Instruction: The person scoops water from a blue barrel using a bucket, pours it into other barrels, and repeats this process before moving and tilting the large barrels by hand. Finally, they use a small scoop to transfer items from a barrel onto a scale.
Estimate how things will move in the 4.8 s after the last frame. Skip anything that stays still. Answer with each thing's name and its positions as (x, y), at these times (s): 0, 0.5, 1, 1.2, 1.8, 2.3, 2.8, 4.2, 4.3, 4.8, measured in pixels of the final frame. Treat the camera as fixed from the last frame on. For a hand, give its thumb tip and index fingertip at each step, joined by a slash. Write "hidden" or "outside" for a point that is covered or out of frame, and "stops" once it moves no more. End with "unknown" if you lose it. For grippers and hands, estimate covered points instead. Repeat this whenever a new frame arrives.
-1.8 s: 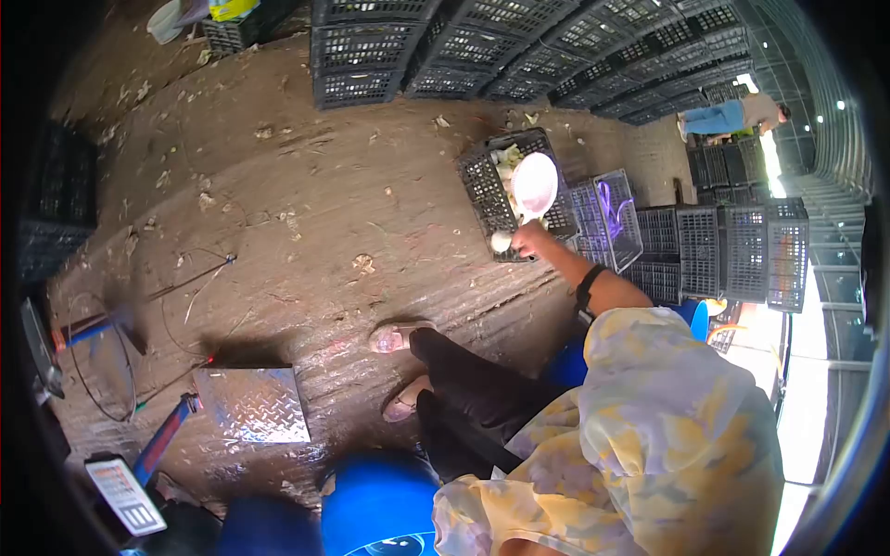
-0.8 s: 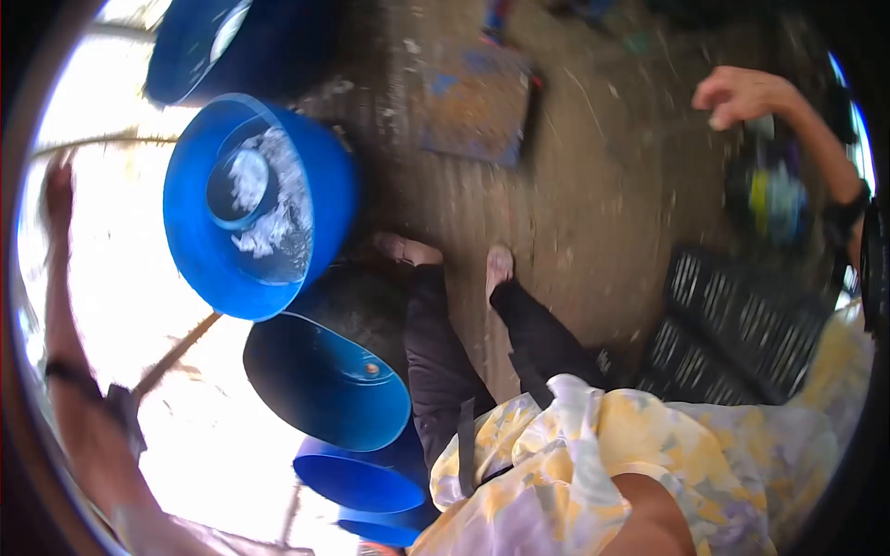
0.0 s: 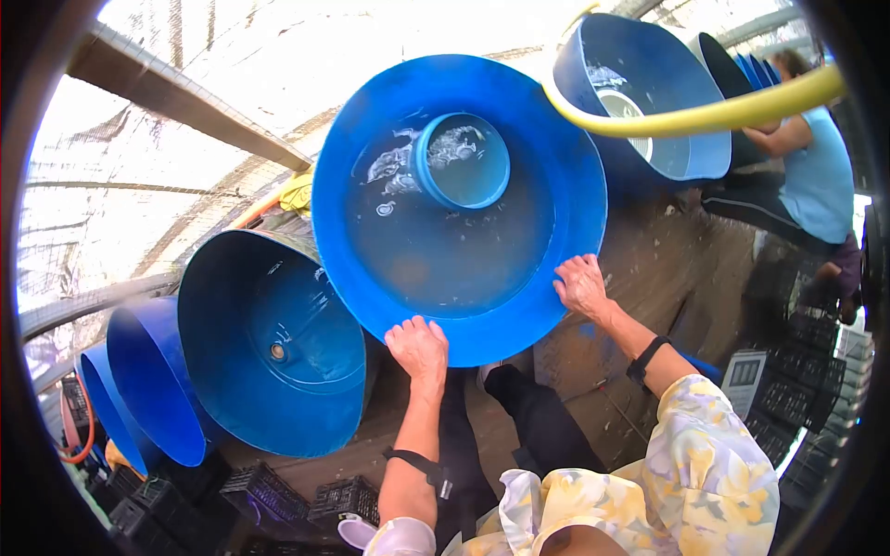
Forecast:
light blue bucket with white lettering: (462, 163) (462, 163) (460, 158) (462, 181) (483, 220) (496, 217) (467, 225) (412, 165) (421, 205) (457, 224)
left hand: (433, 322)/(422, 325) (429, 323)/(423, 327) (457, 289)/(460, 291) (417, 246)/(418, 251) (368, 192)/(374, 196) (460, 260)/(464, 270) (491, 287)/(512, 270) (439, 203)/(382, 204) (450, 208)/(403, 210) (442, 247)/(426, 266)
right hand: (560, 281)/(564, 276) (479, 233)/(479, 197) (479, 203)/(483, 201) (488, 199)/(495, 194) (491, 221)/(490, 217) (495, 237)/(490, 230) (484, 243)/(482, 237) (491, 127)/(477, 143) (488, 168)/(475, 178) (493, 200)/(488, 211)

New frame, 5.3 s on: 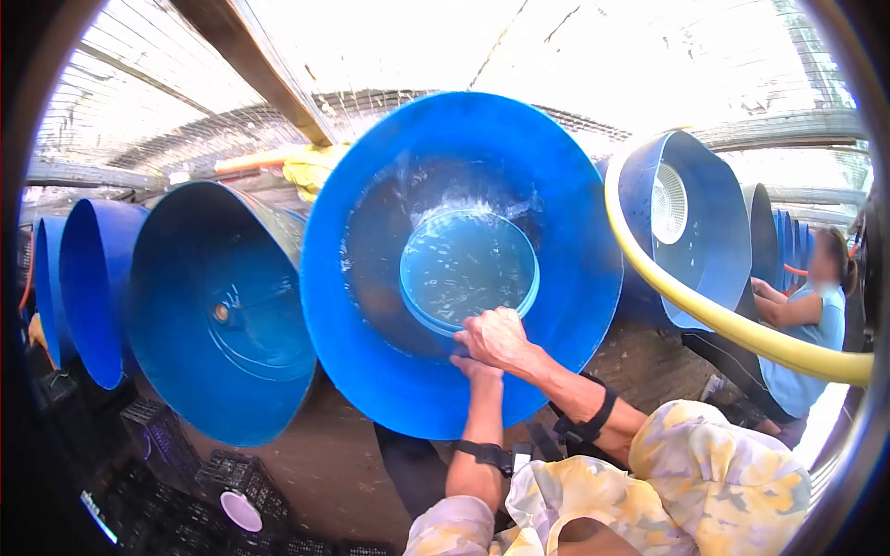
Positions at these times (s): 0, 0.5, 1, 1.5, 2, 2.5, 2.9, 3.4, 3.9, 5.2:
light blue bucket with white lettering: (470, 275) (334, 248) (203, 184) (229, 185) (428, 270) (443, 267) (473, 257) (401, 244) (206, 175) (423, 274)
left hand: (450, 346)/(477, 323) (307, 391)/(357, 351) (171, 300)/(192, 280) (230, 352)/(235, 351) (464, 303)/(418, 301) (423, 298)/(406, 308) (462, 330)/(486, 305) (381, 375)/(435, 347) (169, 299)/(206, 282) (432, 298)/(397, 287)
right hand: (458, 339)/(475, 337) (339, 120)/(383, 156) (288, 92)/(287, 103) (387, 120)/(382, 160) (499, 248)/(483, 250) (487, 261)/(480, 271) (460, 305)/(478, 309) (362, 248)/(417, 251) (288, 63)/(288, 80) (484, 260)/(468, 263)

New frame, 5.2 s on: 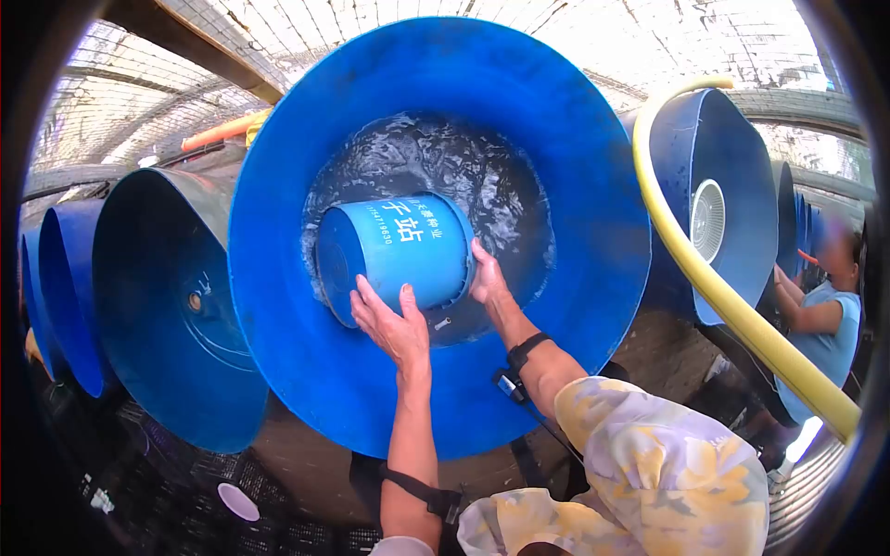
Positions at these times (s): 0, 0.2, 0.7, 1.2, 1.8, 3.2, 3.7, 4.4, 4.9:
light blue bucket with white lettering: (396, 257) (428, 247) (511, 254) (372, 272) (55, 208) (410, 249) (517, 241) hidden (52, 190)
left hand: (405, 291)/(358, 280) (402, 290)/(371, 283) (442, 320)/(469, 309) (369, 407)/(435, 365) unknown
right hand: (475, 236)/(457, 239) (490, 234)/(479, 244) (488, 301)/(507, 311) outside (132, 46)/(148, 46) (481, 226)/(466, 232) (502, 270)/(512, 280) unknown

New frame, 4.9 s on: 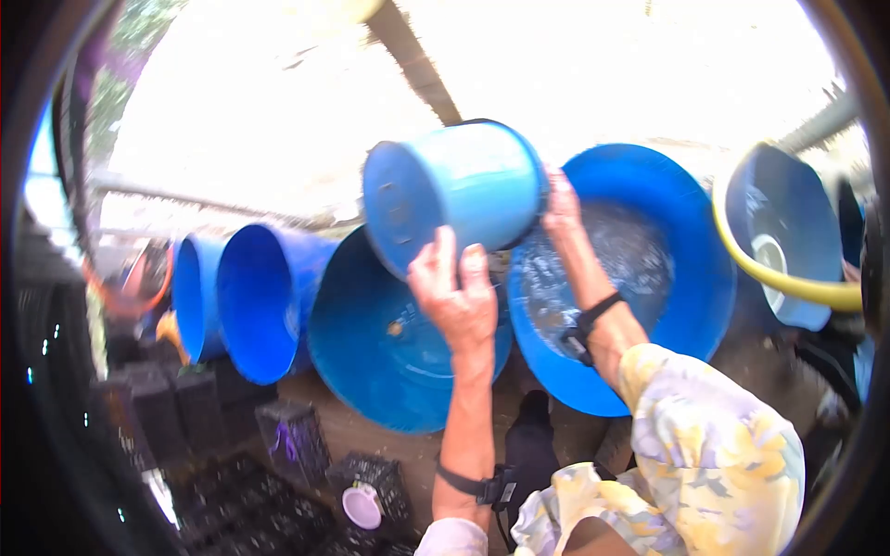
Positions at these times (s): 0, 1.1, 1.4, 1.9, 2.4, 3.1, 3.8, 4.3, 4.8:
light blue bucket with white lettering: (455, 195) (584, 271) (617, 264) (625, 278) (620, 277) (650, 369) (376, 504) (427, 458) (437, 451)
left hand: (468, 253)/(444, 235) (606, 287)/(578, 276) (600, 293)/(578, 294) (591, 321)/(584, 314) (521, 516)/(520, 514) (518, 537)/(519, 534) outside outside (371, 543)/(365, 537)
right hand: (549, 163)/(540, 163) (623, 261)/(612, 266) (646, 259)/(641, 262) (615, 303)/(618, 304) (652, 294)/(648, 286) (735, 364)/(732, 357) (406, 488)/(407, 484) (454, 450)/(456, 444) (591, 445)/(594, 435)

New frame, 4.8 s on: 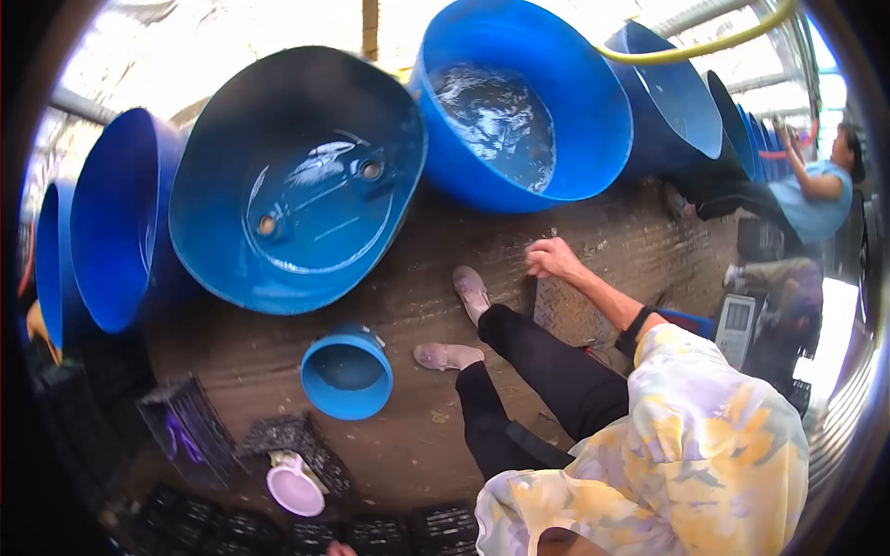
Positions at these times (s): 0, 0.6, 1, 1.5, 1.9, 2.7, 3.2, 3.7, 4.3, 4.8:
large bright blue barrel: (517, 111) (517, 111) (514, 119) (517, 118) (514, 121) (529, 105) (513, 126) (541, 120) (576, 95) (547, 108)
left hand: (326, 519)/(314, 514) (582, 215)/(574, 198) (559, 222)/(558, 219) (529, 209)/(526, 205) (499, 199)/(499, 197) (443, 58)/(419, 52) (407, 83)/(405, 82) (447, 106)/(441, 104) (603, 193)/(589, 164) (572, 234)/(571, 236)
right hand: (549, 255)/(546, 247) (606, 187)/(606, 189) (598, 205)/(600, 210) (545, 218)/(543, 218) (533, 217)/(531, 219) (595, 200)/(597, 196) (575, 204)/(590, 204) (617, 190)/(628, 185) (636, 147)/(646, 143) (630, 180)/(627, 180)

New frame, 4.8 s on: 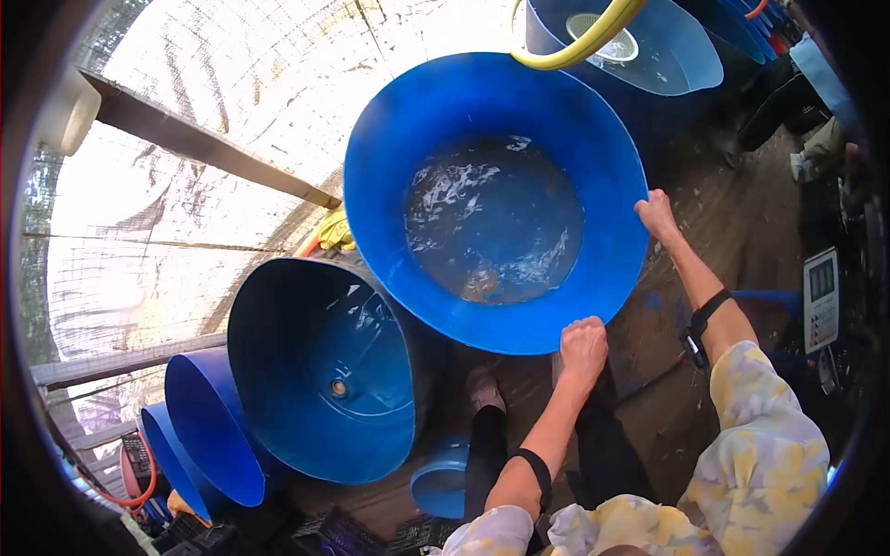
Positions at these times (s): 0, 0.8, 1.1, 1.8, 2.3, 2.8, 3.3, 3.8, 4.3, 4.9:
large bright blue barrel: (495, 206) (533, 242) (521, 239) (528, 239) (518, 215) (516, 200) (500, 200) (545, 216) (535, 172) (459, 146)
left hand: (590, 333)/(589, 337) (574, 383)/(573, 372) (567, 382)/(567, 375) (571, 361)/(571, 360) (582, 329)/(583, 325) (580, 302)/(583, 298) (574, 282)/(566, 276) (610, 274)/(596, 274) (516, 70)/(473, 47) (358, 35)/(325, 31)
right hand: (641, 208)/(638, 208) (617, 336)/(595, 338) (581, 326)/(571, 328) (580, 320)/(572, 322) (570, 306)/(557, 308) (559, 303)/(546, 303) (553, 301)/(539, 296) (595, 331)/(573, 331) (641, 335)/(620, 331) (574, 253)/(572, 260)

